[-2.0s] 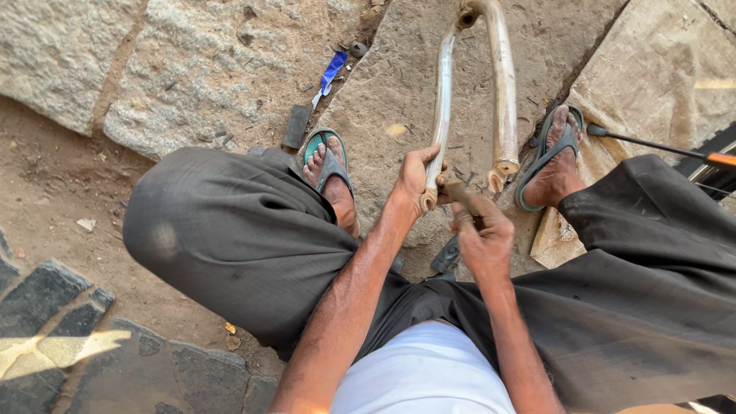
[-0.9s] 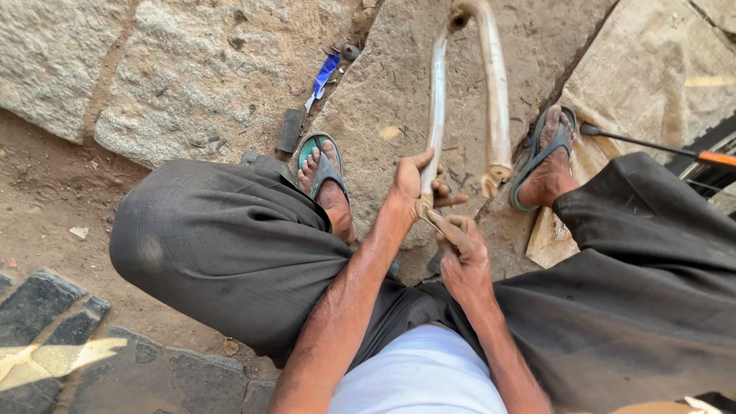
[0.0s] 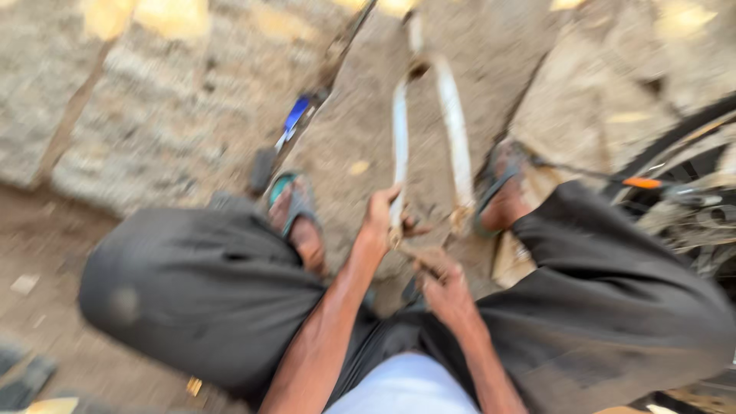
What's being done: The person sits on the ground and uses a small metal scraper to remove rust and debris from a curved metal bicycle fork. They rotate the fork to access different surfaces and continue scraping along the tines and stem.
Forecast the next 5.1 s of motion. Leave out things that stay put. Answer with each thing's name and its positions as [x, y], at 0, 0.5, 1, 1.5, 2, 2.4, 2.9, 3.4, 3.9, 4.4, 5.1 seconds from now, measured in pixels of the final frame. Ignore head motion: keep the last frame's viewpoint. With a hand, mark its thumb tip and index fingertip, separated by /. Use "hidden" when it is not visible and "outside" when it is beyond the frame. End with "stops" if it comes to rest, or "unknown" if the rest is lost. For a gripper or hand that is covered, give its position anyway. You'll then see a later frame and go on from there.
small flat metal scraper: [421, 254] [432, 243] [442, 231] [441, 231] [408, 239] [398, 229] [397, 248] [409, 259] [406, 253] [415, 248] [405, 233]
left hand: [395, 182]/[401, 201] [400, 182]/[409, 198] [404, 176]/[412, 192] [406, 175]/[413, 194] [404, 185]/[416, 195] [402, 186]/[413, 198] [399, 180]/[411, 196] [406, 187]/[417, 205] [398, 178]/[411, 197] [399, 177]/[412, 195] [399, 176]/[413, 191]
right hand: [418, 269]/[407, 252] [429, 247]/[429, 230] [451, 242]/[444, 237] [459, 232]/[443, 228] [406, 254]/[406, 240] [403, 242]/[402, 241] [400, 246]/[397, 234] [410, 256]/[407, 244] [404, 256]/[404, 261] [422, 257]/[420, 242] [408, 259]/[395, 241]

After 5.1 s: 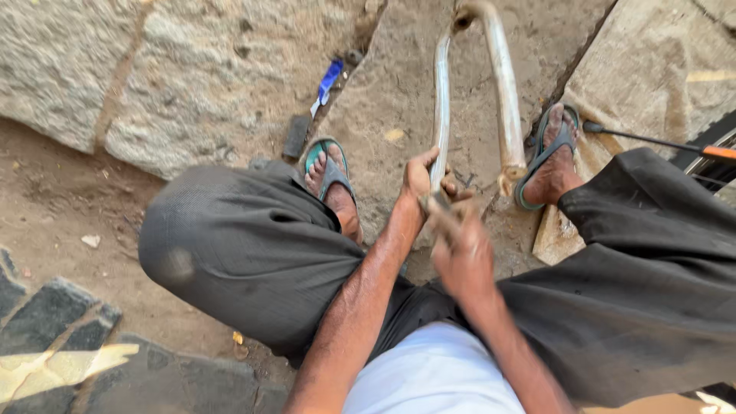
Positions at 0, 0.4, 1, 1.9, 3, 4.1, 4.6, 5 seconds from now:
small flat metal scraper: [442, 206] [452, 203] [453, 200] [451, 196] [448, 196] [451, 213] [448, 200] [453, 220]
right hand: [443, 233]/[431, 214] [454, 216]/[451, 198] [455, 223]/[440, 205] [445, 214]/[442, 194] [439, 223]/[440, 213] [445, 234]/[445, 206] stops

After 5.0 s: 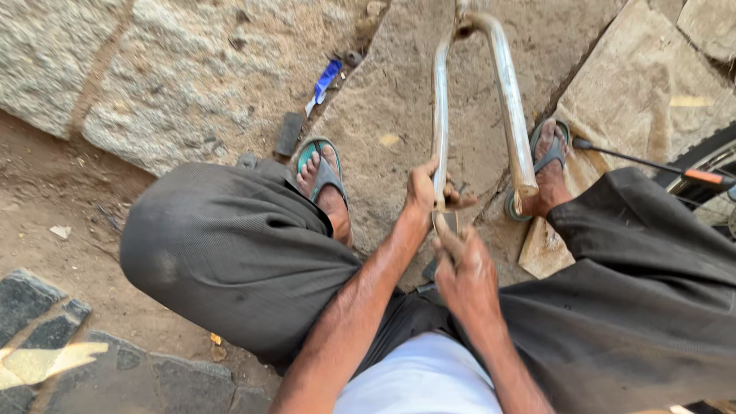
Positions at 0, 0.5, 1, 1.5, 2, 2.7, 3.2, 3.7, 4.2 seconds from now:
metal bicycle fork: [440, 90] [439, 88] [437, 79] [441, 75] [424, 87] [430, 95] [435, 104] [524, 68] outside
small flat metal scraper: [449, 223] [448, 224] [452, 209] [457, 202] [435, 203] [474, 228] [569, 260] [730, 255] outside
left hand: [428, 151]/[444, 167] [429, 152]/[445, 165] [417, 151]/[429, 168] [425, 150]/[434, 169] [413, 156]/[425, 170] [430, 175]/[420, 184] [449, 174]/[436, 176] [522, 129]/[514, 137] outside
right hand: [438, 237]/[440, 211] [440, 235]/[440, 211] [449, 231]/[451, 200] [450, 221]/[448, 197] [431, 228]/[429, 212] [485, 232]/[473, 222] [598, 279]/[561, 252] outside/[726, 278] outside

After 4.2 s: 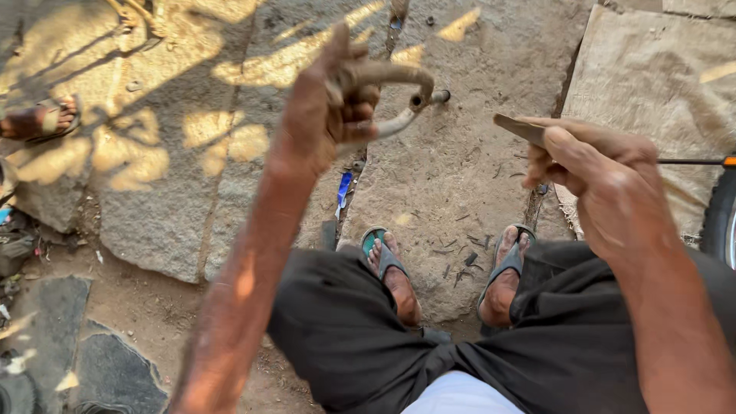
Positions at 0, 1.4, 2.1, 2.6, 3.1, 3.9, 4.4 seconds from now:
metal bicycle fork: [405, 76] [308, 73] [247, 93] [263, 88] [303, 138] [346, 130] [340, 121]
small flat metal scraper: [523, 129] [442, 185] [436, 173] [454, 171] [457, 155] [351, 153] hidden
left hand: [340, 21]/[381, 51] [214, 0]/[260, 7] [74, 41]/[148, 37] [116, 32]/[185, 30] [247, 109]/[284, 115] [148, 118]/[212, 169] [160, 175]/[229, 195]
right hand: [559, 144]/[539, 143] [438, 177]/[442, 183] [425, 171]/[433, 183] [446, 166]/[452, 171] [451, 145]/[449, 156] [371, 152]/[354, 158] [337, 181]/[329, 184]

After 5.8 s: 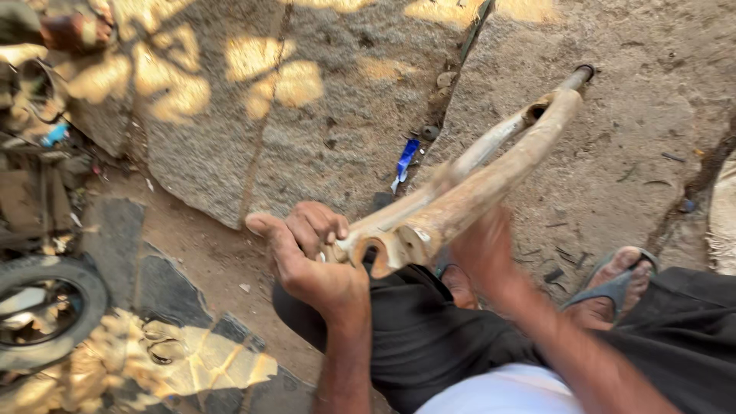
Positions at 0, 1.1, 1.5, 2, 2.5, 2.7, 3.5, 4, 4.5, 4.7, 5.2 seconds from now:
metal bicycle fork: [483, 149] [456, 176] [432, 191] [440, 198] [417, 210] [422, 211] [449, 198] [473, 172] [462, 200] [455, 211] [441, 204]
small flat metal scraper: [449, 179] [408, 233] [398, 245] [384, 250] [380, 239] [394, 251] [402, 232] [416, 225] [541, 185] [570, 177] [564, 160]
left hand: [247, 222]/[302, 255] [249, 232]/[312, 253] [249, 227]/[307, 253] [254, 231]/[314, 261] [258, 225]/[313, 260] [254, 227]/[306, 256] [257, 232]/[315, 264] [258, 233]/[312, 262] [240, 231]/[296, 264] [245, 229]/[296, 262] [258, 220]/[306, 256]
right hand: [432, 205]/[436, 179] [410, 257]/[380, 223] [413, 280]/[366, 237] [407, 280]/[355, 239] [403, 281]/[357, 249] [402, 268]/[363, 245] [393, 262]/[369, 227] [422, 274]/[391, 252] [560, 199]/[548, 187] [584, 178]/[579, 170] [557, 166]/[566, 151]

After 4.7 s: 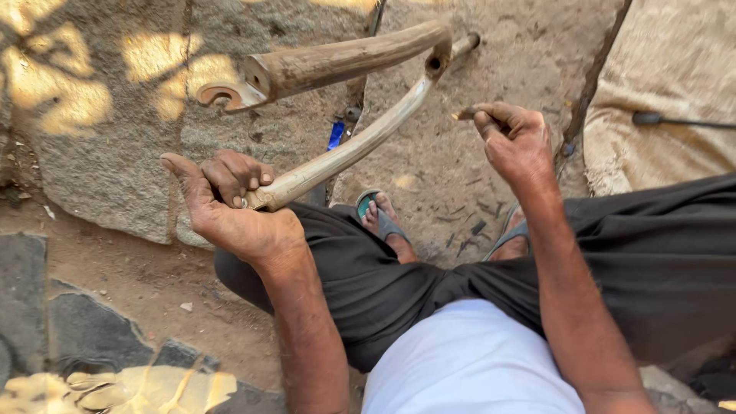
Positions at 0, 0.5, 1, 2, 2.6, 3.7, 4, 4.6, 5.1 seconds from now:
metal bicycle fork: [374, 136] [360, 128] [307, 103] [269, 147] [220, 173] [379, 203] [367, 230] [359, 195] [366, 196]
left hand: [159, 168]/[223, 204] [174, 156]/[234, 196] [164, 155]/[234, 204] [185, 176]/[254, 210] [178, 194]/[252, 182] [317, 131]/[308, 79] [320, 149]/[298, 106] [316, 147]/[308, 96] [307, 136]/[330, 100]
right hand: [475, 114]/[472, 109] [456, 112]/[461, 99] [418, 139]/[425, 126] [434, 126]/[434, 125] [436, 165]/[446, 167] [444, 116]/[449, 122] [441, 113]/[446, 119] [447, 119]/[452, 125] [451, 122]/[457, 127]

